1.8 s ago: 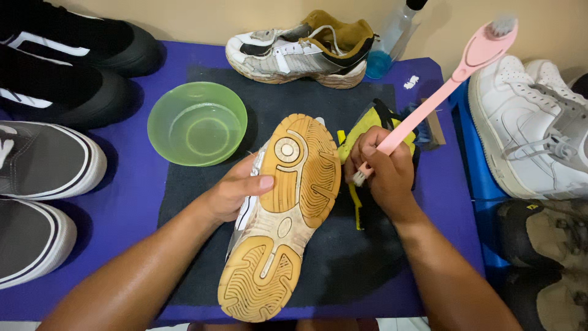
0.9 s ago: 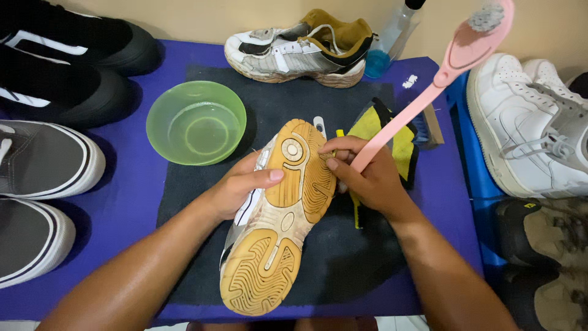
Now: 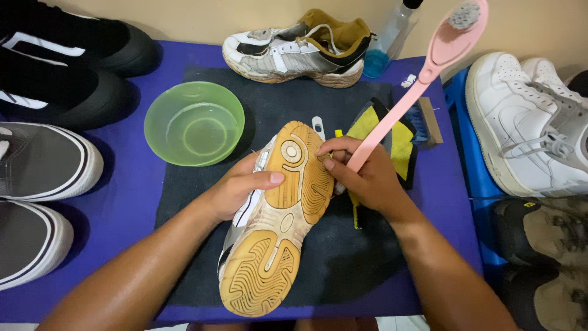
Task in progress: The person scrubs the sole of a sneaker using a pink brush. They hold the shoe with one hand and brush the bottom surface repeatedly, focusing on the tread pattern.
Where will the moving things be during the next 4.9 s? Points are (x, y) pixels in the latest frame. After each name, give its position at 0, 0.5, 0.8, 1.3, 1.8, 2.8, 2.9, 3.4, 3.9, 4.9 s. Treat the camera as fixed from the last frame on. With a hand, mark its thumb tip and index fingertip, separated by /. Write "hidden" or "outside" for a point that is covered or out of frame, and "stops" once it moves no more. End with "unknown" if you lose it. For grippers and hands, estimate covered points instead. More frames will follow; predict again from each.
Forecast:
white sneaker with tan sole: (278, 218) (277, 223) (274, 226) (272, 228) (271, 227) (268, 229) stops
pink long-handled brush: (411, 96) (402, 93) (397, 95) (393, 94) (392, 90) (386, 94) stops
left hand: (283, 184)/(303, 160) (284, 193)/(305, 171) (284, 195)/(307, 175) (285, 200)/(308, 178) (287, 202)/(308, 180) (283, 201)/(307, 178) (287, 203)/(310, 179) (286, 200)/(309, 180) stops
right hand: (329, 164)/(319, 152) (332, 153)/(331, 149) (326, 166)/(332, 159) (322, 168)/(328, 164) (322, 168)/(327, 164) (321, 170)/(324, 165) (321, 171)/(325, 166) (321, 174)/(323, 169) (325, 165)/(326, 160) (322, 170)/(321, 165)

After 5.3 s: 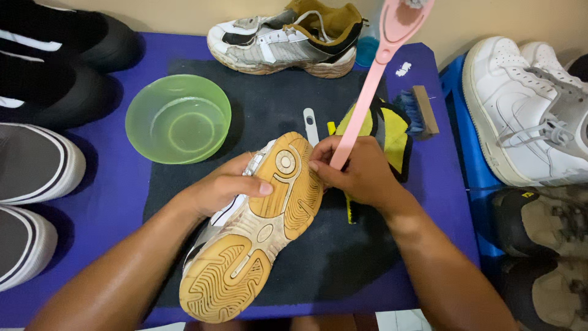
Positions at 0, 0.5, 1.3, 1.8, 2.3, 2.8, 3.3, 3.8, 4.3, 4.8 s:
pink long-handled brush: (373, 79) (370, 80) (349, 84) (352, 83) (384, 77) (384, 75) (350, 77) (347, 79) (341, 80) (327, 89)
left hand: (273, 200)/(297, 182) (274, 199)/(299, 179) (275, 204)/(299, 181) (276, 202)/(298, 179) (275, 202)/(300, 177) (274, 200)/(301, 172) (271, 199)/(300, 171) (272, 198)/(301, 170) (274, 200)/(300, 175) (273, 202)/(298, 179)
right hand: (313, 166)/(313, 160) (313, 165)/(314, 160) (311, 169)/(311, 163) (312, 166)/(310, 159) (337, 148)/(329, 140) (335, 148)/(329, 137) (313, 164)/(314, 154) (312, 168)/(313, 157) (313, 168)/(310, 161) (312, 163)/(310, 156)

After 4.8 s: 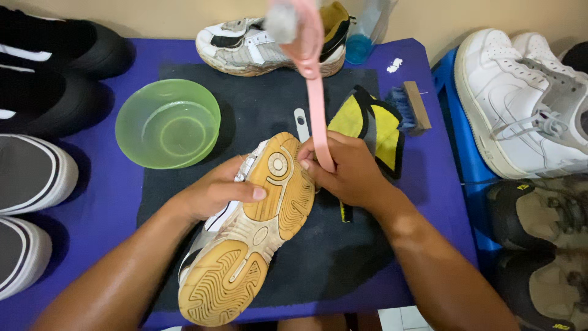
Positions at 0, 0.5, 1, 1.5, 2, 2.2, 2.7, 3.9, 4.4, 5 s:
pink long-handled brush: (315, 88) (298, 90) (294, 91) (274, 101) (286, 86) (314, 73) (319, 73) (304, 80) stops
right hand: (304, 162)/(302, 156) (301, 171)/(304, 166) (303, 169)/(303, 164) (308, 162)/(311, 158) (316, 148)/(311, 143) (332, 130)/(329, 138) (313, 142)/(329, 133) (316, 150)/(321, 141) stops

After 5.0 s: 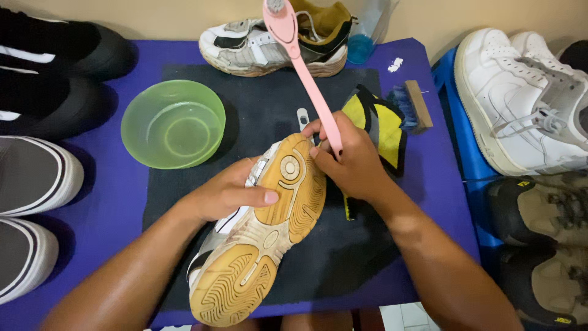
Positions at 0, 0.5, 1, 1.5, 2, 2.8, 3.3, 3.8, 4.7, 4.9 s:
pink long-handled brush: (306, 78) (305, 77) (307, 78) (306, 76) (307, 78) (305, 79) (308, 77) (302, 80) (286, 87) (278, 96)
left hand: (281, 205)/(302, 182) (282, 206)/(301, 185) (280, 205)/(301, 183) (282, 207)/(302, 186) (282, 208)/(302, 188) (282, 210)/(301, 189) (281, 210)/(302, 189) (271, 209)/(300, 186) stops
right hand: (317, 148)/(326, 140) (320, 148)/(326, 140) (320, 147)/(327, 138) (319, 149)/(324, 137) (316, 152)/(324, 137) (317, 149)/(323, 136) (320, 149)/(329, 136) (314, 158)/(328, 138) stops

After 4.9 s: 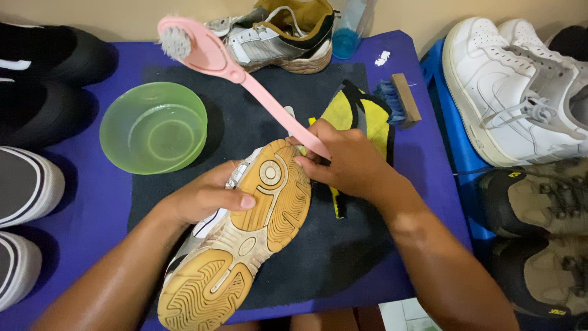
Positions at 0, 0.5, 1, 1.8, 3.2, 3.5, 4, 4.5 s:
pink long-handled brush: (260, 94) (277, 79) (279, 78) (290, 75) (286, 74) (277, 78) (289, 73) (289, 73)
right hand: (298, 158)/(309, 141) (299, 154)/(315, 139) (299, 155)/(316, 139) (311, 140)/(318, 133) (301, 149)/(317, 133) (296, 151)/(315, 139) (301, 148)/(315, 137) (300, 150)/(315, 132)

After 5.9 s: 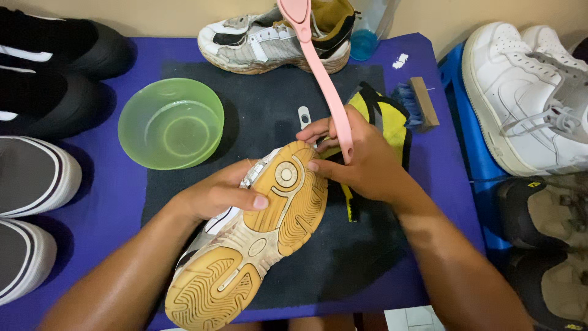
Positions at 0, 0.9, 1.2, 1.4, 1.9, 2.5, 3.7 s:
pink long-handled brush: (323, 81) (410, 88) (395, 97) (386, 106) (387, 99) (384, 95) (395, 99)
left hand: (268, 214)/(298, 190) (271, 210)/(302, 180) (275, 214)/(300, 190) (277, 219)/(298, 193) (288, 213)/(305, 188) (283, 220)/(299, 189) (285, 219)/(303, 187)
right hand: (310, 165)/(333, 136) (328, 154)/(342, 131) (321, 166)/(330, 149) (304, 182)/(304, 170) (309, 167)/(308, 159) (302, 180)/(302, 178) (298, 192)/(300, 188)

